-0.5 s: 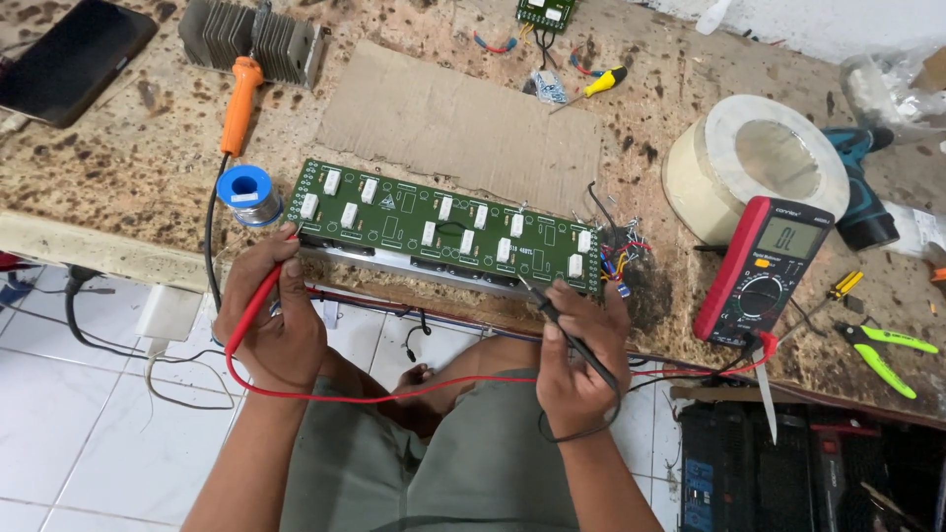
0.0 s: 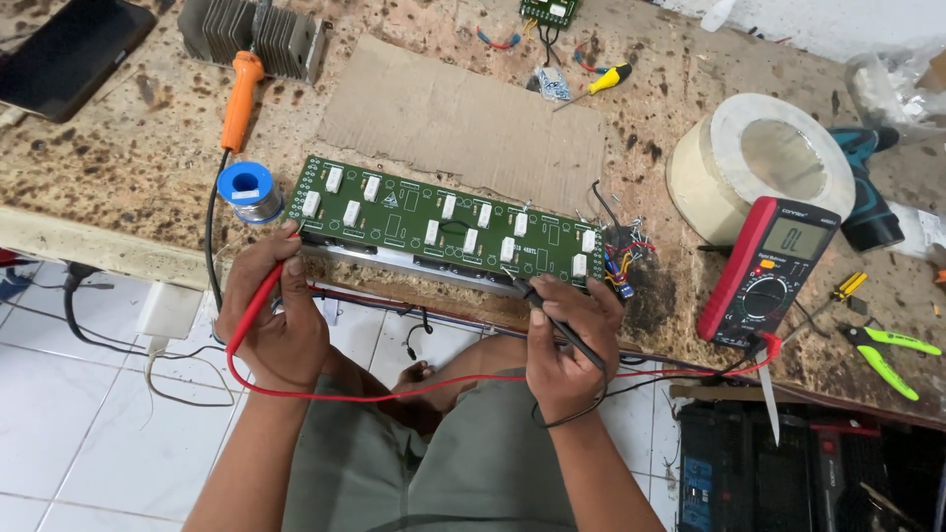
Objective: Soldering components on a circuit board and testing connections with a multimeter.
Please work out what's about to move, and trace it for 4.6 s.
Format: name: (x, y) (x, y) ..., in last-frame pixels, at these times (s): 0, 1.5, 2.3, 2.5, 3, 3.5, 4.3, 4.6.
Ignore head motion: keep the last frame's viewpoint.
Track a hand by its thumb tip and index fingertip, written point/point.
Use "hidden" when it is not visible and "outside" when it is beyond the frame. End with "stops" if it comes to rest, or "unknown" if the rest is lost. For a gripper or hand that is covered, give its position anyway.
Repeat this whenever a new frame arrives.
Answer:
black multimeter probe: (556, 321) (522, 310) (499, 308) (475, 298) (468, 296) (398, 283) (403, 275) (404, 265)
right hand: (541, 307)/(544, 309) (511, 297)/(512, 299) (479, 296)/(485, 299) (462, 288)/(464, 287) (455, 288)/(454, 286) (376, 270)/(374, 268) (380, 264)/(380, 262) (378, 256)/(382, 255)

